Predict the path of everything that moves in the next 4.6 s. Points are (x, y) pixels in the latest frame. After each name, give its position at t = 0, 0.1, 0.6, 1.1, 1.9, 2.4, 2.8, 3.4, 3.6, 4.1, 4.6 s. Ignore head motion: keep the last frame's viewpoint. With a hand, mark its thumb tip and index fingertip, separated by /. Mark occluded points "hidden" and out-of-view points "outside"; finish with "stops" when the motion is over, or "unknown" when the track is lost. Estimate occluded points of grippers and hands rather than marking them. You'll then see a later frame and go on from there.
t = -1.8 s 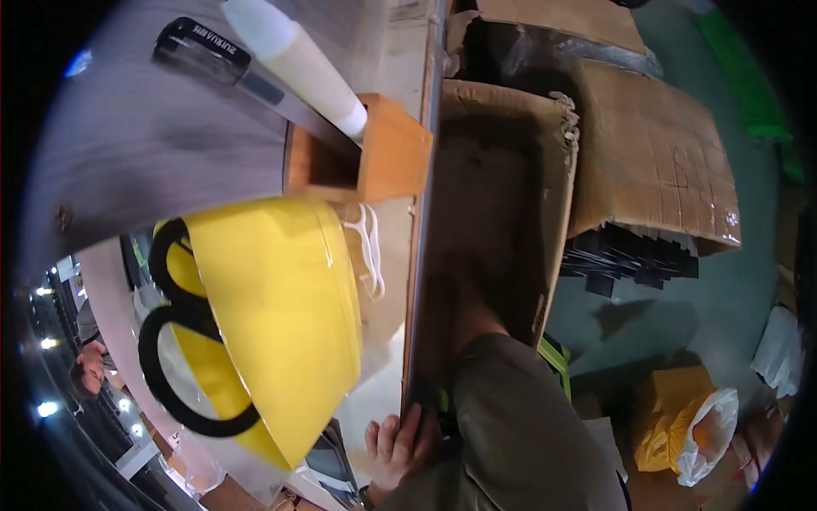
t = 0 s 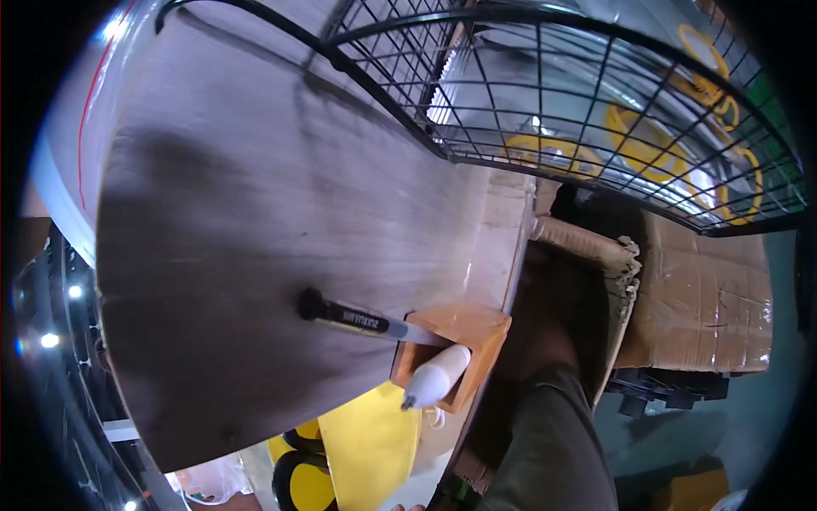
stack of white napkins: hidden hidden (550, 283) outside outside outside stops
left hand: outside/(424, 510) outside outside/(467, 493) outside outside (451, 507)/(448, 487) (413, 508)/(396, 495) outside outside outside outside
right hand: (491, 264)/(496, 269) (487, 266)/(492, 271) (545, 306)/(553, 295) outside outside (526, 297)/(528, 295) (482, 313)/(487, 304) (499, 284)/(509, 278) (532, 267)/(541, 263) (508, 283)/(517, 266) (500, 281)/(504, 264)

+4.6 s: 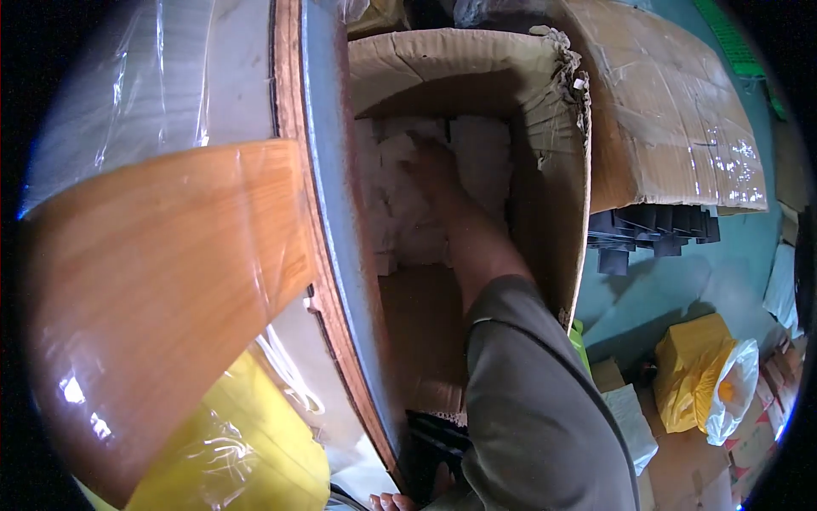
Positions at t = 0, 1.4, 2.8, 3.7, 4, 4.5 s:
black paper chopstick sleeve: (350, 489) (350, 489) (350, 489) (353, 495) (356, 499) (354, 505)
pair of wooden chopsticks: hidden hidden hidden hidden outside (395, 497)
white wrapped toothpick: hidden hidden (331, 485) outside outside hidden
left hand: (424, 493)/(411, 480) outside (399, 510)/outside outside outside (404, 506)/(400, 504)
right hand: (422, 156)/(421, 136) outside (343, 473)/(335, 472) (406, 498)/(383, 503) stops

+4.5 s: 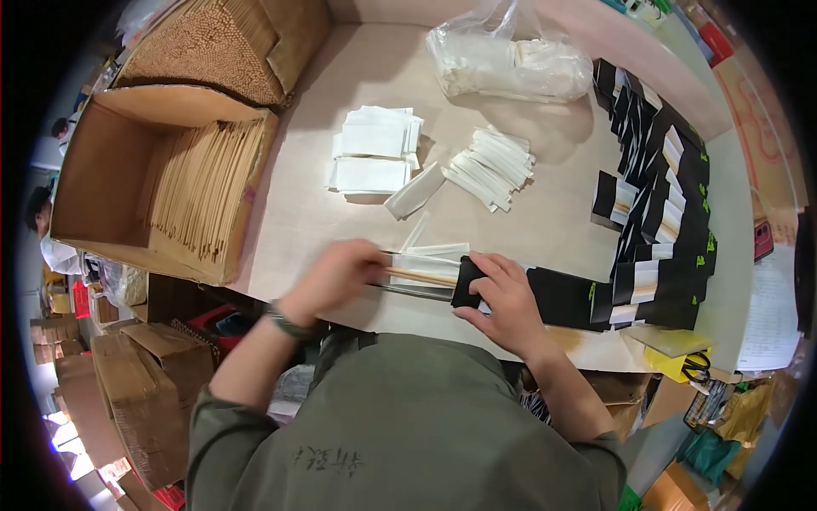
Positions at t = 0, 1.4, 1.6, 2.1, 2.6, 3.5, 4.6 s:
long metal scoop: (406, 277) (406, 277) (406, 277) (367, 257) (398, 216) (473, 280) (413, 281)
black paper chopstick sleeve: (543, 294) (531, 297) (537, 297) (534, 285) (672, 224) (633, 172) (633, 172)
black paper chopstick sleeve: hidden hidden hidden hidden (536, 286) (536, 286) (554, 293)
left hand: (376, 274)/(381, 269) (387, 258)/(389, 242) (443, 289)/(443, 260) (432, 292)/(427, 248) (380, 285)/(371, 263) (444, 339)/(448, 298) (403, 309)/(414, 249)
right hand: (464, 313)/(480, 295) (459, 308)/(470, 274) (462, 309)/(472, 281) (450, 307)/(441, 279) (625, 185)/(633, 158) (556, 280)/(569, 244) (474, 276)/(487, 284)

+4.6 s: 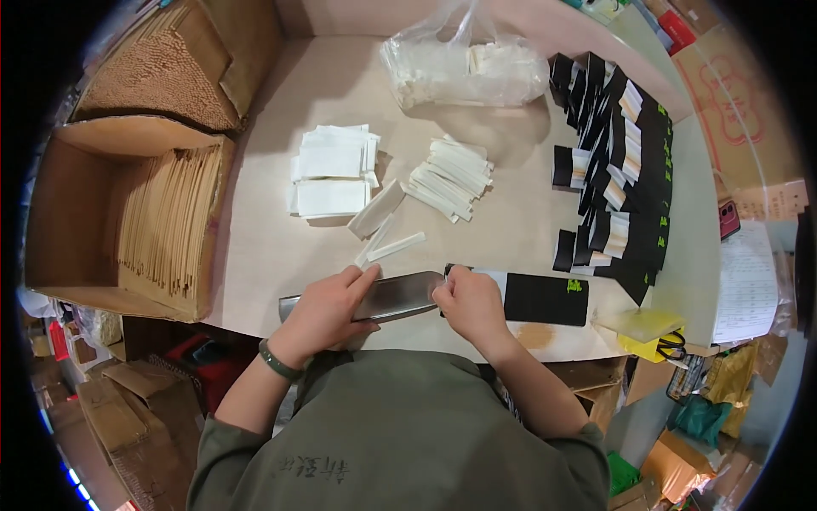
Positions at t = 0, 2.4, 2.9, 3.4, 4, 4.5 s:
long metal scoop: (380, 299) (328, 301) stops
black paper chopstick sleeve: (521, 296) (479, 298) stops
pair of wooden chopsticks: hidden hidden hidden hidden (167, 236) (387, 295)
folded white napkin: (377, 210) (377, 210) (376, 209) (382, 217) (352, 297) hidden
white wrapped toothpick: hidden (420, 197) (407, 215) (392, 236) (362, 288) hidden
right hand: (440, 285)/(454, 292) (429, 225)/(431, 220) (405, 225)/(408, 222) (419, 247)/(417, 243) (384, 298)/(386, 285) (414, 322)/(423, 304)

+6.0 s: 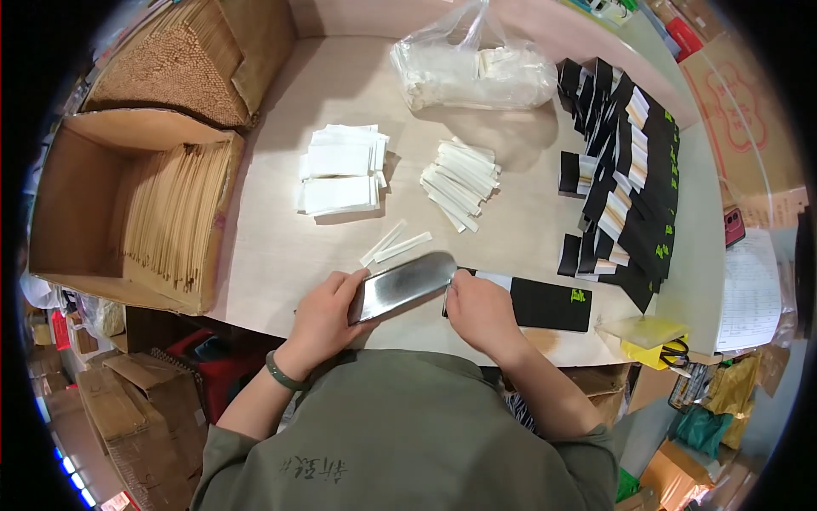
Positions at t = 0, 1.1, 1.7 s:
long metal scoop: (393, 289) (360, 300) (360, 300)
black paper chopstick sleeve: (526, 301) (492, 305) (492, 305)
pair of wooden chopsticks: hidden (197, 227) (267, 209)
white wrapped toothpick: hidden (442, 223) (358, 187)
left hand: (366, 323)/(361, 273) (192, 253)/(191, 252) (272, 271)/(273, 262)
right hand: (447, 292)/(460, 295) (455, 231)/(467, 232) (389, 197)/(393, 198)

